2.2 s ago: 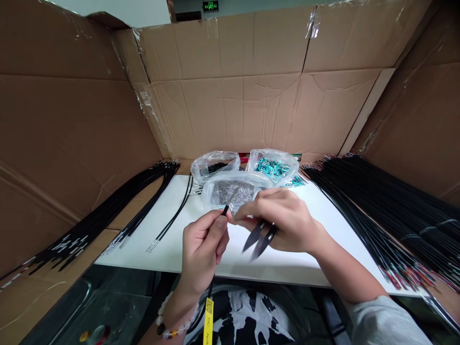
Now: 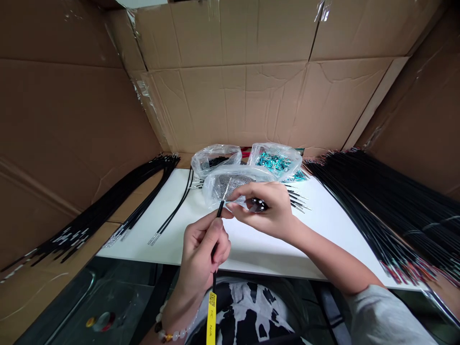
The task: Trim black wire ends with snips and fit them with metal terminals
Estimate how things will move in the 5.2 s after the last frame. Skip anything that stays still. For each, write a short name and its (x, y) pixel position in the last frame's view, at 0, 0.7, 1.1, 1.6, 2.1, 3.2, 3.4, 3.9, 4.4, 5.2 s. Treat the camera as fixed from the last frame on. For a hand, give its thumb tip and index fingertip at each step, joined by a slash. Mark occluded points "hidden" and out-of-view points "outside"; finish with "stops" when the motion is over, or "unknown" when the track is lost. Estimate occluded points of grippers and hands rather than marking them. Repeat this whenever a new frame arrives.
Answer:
black cable with yellow tag: (214, 278) (203, 247) (203, 236) (196, 242) (203, 248) (200, 248) (199, 247) (196, 246) stops
black thread snips: (257, 204) (257, 174) (258, 187) (247, 189) (246, 192) stops
left hand: (222, 219)/(221, 246) (228, 195)/(229, 204) (236, 186)/(232, 192) (226, 189)/(226, 197) (233, 189)/(230, 196) (234, 193)/(230, 199) (231, 190)/(232, 198) (233, 192)/(233, 197) stops
right hand: (227, 205)/(229, 206) (238, 179)/(244, 181) (249, 186)/(248, 186) (238, 189)/(241, 193) (237, 191)/(243, 197) (237, 192)/(247, 199) stops

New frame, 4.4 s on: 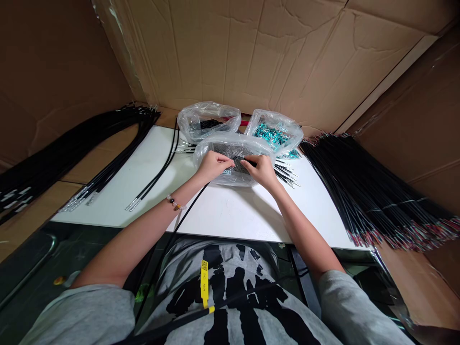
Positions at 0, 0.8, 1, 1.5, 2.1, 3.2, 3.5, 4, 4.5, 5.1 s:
right hand: (237, 160)/(250, 170) (237, 160)/(247, 169) (237, 161)/(248, 170) (244, 157)/(249, 168) (242, 159)/(250, 169) (242, 160)/(249, 171) (243, 161)/(244, 169) (243, 160)/(248, 171) (243, 161)/(250, 172) (247, 156)/(248, 164)

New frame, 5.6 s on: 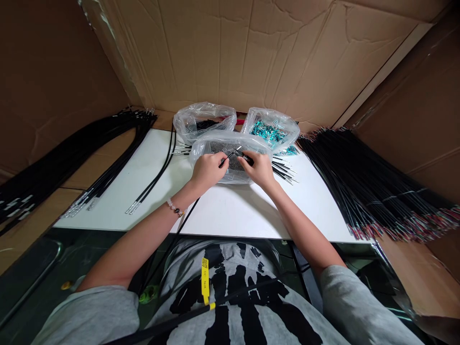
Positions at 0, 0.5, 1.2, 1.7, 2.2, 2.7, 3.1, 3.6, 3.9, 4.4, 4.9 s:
black cable with yellow tag: (186, 218) (188, 217) (188, 216) (191, 214) (194, 158) (249, 55) (248, 73) (248, 72) (248, 80) (248, 76) (248, 75)
black thread snips: (247, 159) (252, 156) (249, 158) (252, 157) (278, 86) (278, 60) (268, 71) (265, 75) stops
left hand: (225, 160)/(227, 163) (226, 157)/(228, 161) (234, 159)/(233, 164) (236, 158)/(236, 160) (234, 89)/(245, 92) (248, 53)/(249, 73) (244, 67)/(244, 89) (243, 65)/(244, 87) (238, 75)/(241, 93) (244, 71)/(245, 91) (245, 75)/(243, 86)
right hand: (239, 157)/(240, 156) (244, 155)/(245, 158) (239, 157)/(239, 155) (242, 155)/(241, 159) (270, 87)/(264, 92) (268, 64)/(266, 57) (261, 74)/(260, 69) (259, 77)/(258, 75) (259, 79)/(257, 76) (262, 74)/(258, 75) (261, 75)/(259, 73)

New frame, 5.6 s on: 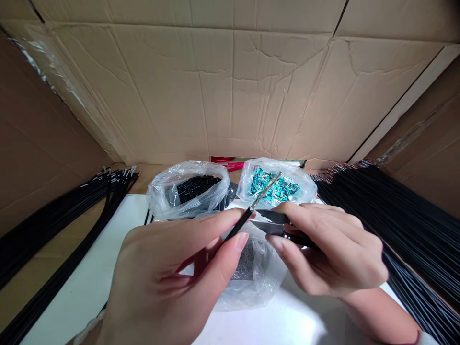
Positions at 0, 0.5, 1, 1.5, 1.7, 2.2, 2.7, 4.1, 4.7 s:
black cable with yellow tag: (238, 226) (240, 223) (242, 220) (243, 218) (243, 215) (247, 215) (246, 209) (251, 215) (244, 213)
black thread snips: (287, 228) (284, 221) (282, 222) (278, 217) (279, 213) (279, 216) (297, 215) (296, 212) (305, 213)
right hand: (276, 227)/(268, 219) (275, 223)/(267, 221) (273, 222)/(264, 219) (278, 224)/(258, 233) (273, 222)/(257, 212) (275, 226)/(258, 215) (283, 222)/(277, 225) (285, 213)/(274, 220) (292, 219)/(281, 226)

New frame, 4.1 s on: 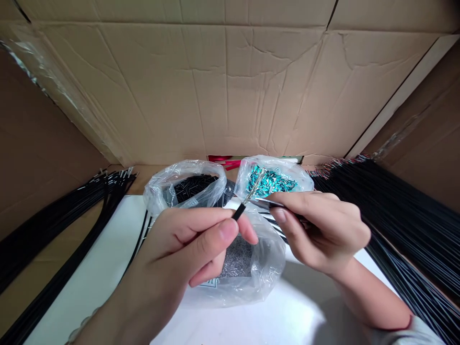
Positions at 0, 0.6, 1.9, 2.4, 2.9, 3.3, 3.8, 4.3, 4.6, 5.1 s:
black cable with yellow tag: (238, 213) (230, 211) (232, 209) (231, 222) (235, 231) (211, 253) (211, 250) (216, 247) (229, 229) (230, 222)
black thread snips: (282, 209) (290, 209) (268, 210) (289, 223) (275, 227) (297, 220) (273, 232) (277, 229) (275, 230) (272, 225)
left hand: (237, 215)/(243, 256) (227, 207)/(233, 256) (234, 204)/(226, 250) (228, 219)/(205, 273) (230, 225)/(216, 279) (226, 226)/(213, 289) (220, 226)/(214, 294) (226, 222)/(218, 293) (230, 219)/(230, 289) (230, 218)/(229, 279)
right hand: (271, 210)/(260, 217) (278, 215)/(266, 223) (262, 212)/(250, 219) (272, 225)/(258, 232) (269, 230)/(256, 241) (293, 235)/(260, 216) (265, 230)/(253, 211) (269, 230)/(256, 215) (269, 232)/(257, 218) (269, 225)/(256, 218)

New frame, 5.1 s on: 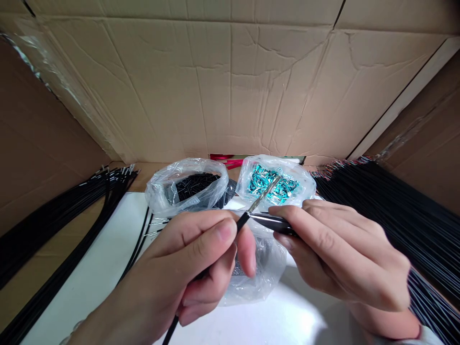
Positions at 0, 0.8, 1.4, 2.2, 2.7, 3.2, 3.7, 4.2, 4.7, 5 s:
black cable with yellow tag: (241, 221) (242, 219) (243, 221) (241, 223) (239, 224) (240, 224) (238, 228) stops
black thread snips: (283, 225) (283, 224) (282, 225) (285, 227) (287, 229) (292, 231) (288, 233) (294, 234) (290, 230) (293, 230)
left hand: (241, 217)/(241, 279) (223, 222)/(225, 276) (233, 225)/(241, 269) (241, 232)/(251, 262) (234, 232)/(219, 285) (233, 227)/(202, 298) (231, 239)/(232, 263) (237, 237)/(233, 272) (244, 235)/(210, 281) (242, 236)/(217, 287)
right hand: (279, 225)/(266, 217) (279, 225)/(265, 218) (279, 227)/(264, 219) (280, 229)/(263, 220) (283, 230)/(265, 219) (277, 238)/(263, 221) (278, 233)/(268, 214) (282, 233)/(279, 214) (278, 231)/(278, 240) (278, 235)/(283, 251)

